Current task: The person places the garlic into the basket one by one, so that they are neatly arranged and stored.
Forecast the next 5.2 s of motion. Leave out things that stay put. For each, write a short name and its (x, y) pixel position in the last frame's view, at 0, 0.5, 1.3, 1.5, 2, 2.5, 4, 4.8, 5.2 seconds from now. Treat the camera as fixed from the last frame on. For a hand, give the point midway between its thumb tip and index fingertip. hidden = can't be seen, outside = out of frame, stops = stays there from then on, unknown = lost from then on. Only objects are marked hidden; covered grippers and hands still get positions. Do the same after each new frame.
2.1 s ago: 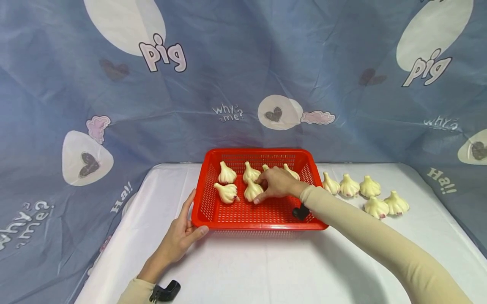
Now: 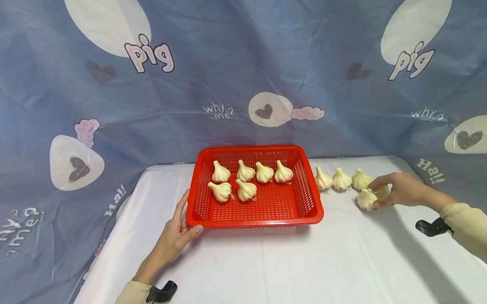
white garlic bulb: (368, 200) (367, 200) (364, 202) (362, 202) (362, 191) (351, 179) (294, 166) (271, 174) (267, 179)
right hand: (365, 198) (363, 202) (359, 202) (357, 202) (358, 191) (347, 177) (291, 167) (269, 175) (264, 179)

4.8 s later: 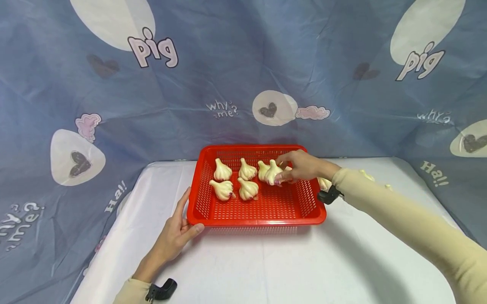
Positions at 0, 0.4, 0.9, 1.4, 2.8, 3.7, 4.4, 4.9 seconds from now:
white garlic bulb: (274, 174) (270, 179) (269, 185) (269, 187) stops
right hand: (271, 175) (266, 179) (265, 183) (264, 186) (262, 188) (271, 181) (310, 168) (351, 177)

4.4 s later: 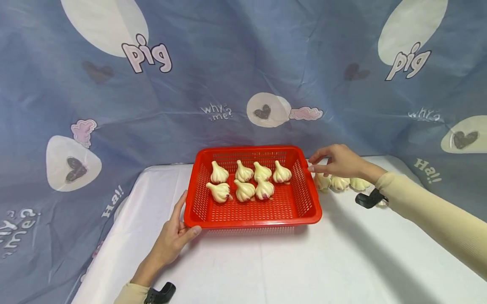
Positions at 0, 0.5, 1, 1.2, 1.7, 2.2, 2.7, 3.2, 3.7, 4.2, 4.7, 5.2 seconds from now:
white garlic bulb: (383, 202) (383, 202) (383, 202) (383, 202) (384, 195) (383, 197) (380, 197) (375, 188) (370, 180) (361, 175) (346, 172) (329, 167)
right hand: (305, 168) (346, 176) (378, 189) (381, 193) (380, 196) (379, 197) (376, 197) (369, 188) (364, 180) (356, 174) (343, 171) (329, 172)

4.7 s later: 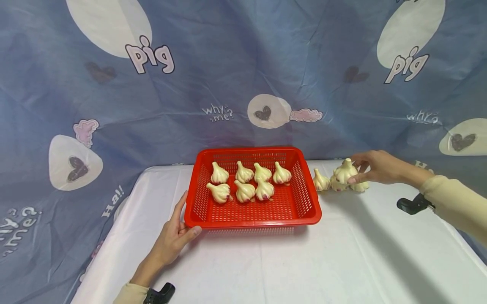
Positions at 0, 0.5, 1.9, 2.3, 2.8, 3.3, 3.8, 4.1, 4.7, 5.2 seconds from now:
white garlic bulb: (346, 172) (330, 167) (291, 176) (288, 182) (287, 185) (285, 186) stops
right hand: (342, 172) (328, 173) (288, 181) (286, 184) (282, 185) (281, 186) (280, 188) stops

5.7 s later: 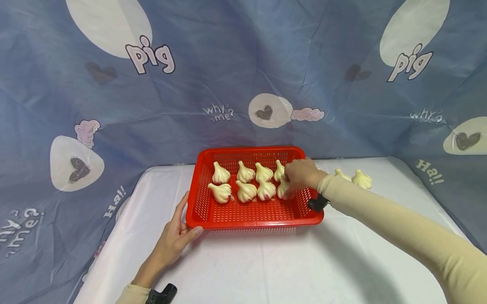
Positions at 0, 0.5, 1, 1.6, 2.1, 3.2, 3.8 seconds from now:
right hand: (283, 192) (282, 190) (293, 165) (320, 175) (318, 184) stops

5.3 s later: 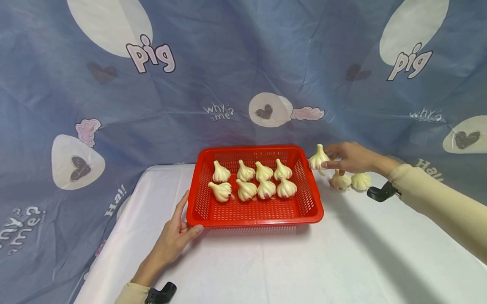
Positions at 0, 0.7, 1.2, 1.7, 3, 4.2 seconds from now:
white garlic bulb: (320, 158) (287, 163) (261, 174) (239, 188) (227, 205) (224, 209)
right hand: (317, 160) (285, 163) (258, 176) (235, 188) (225, 204) (224, 210)

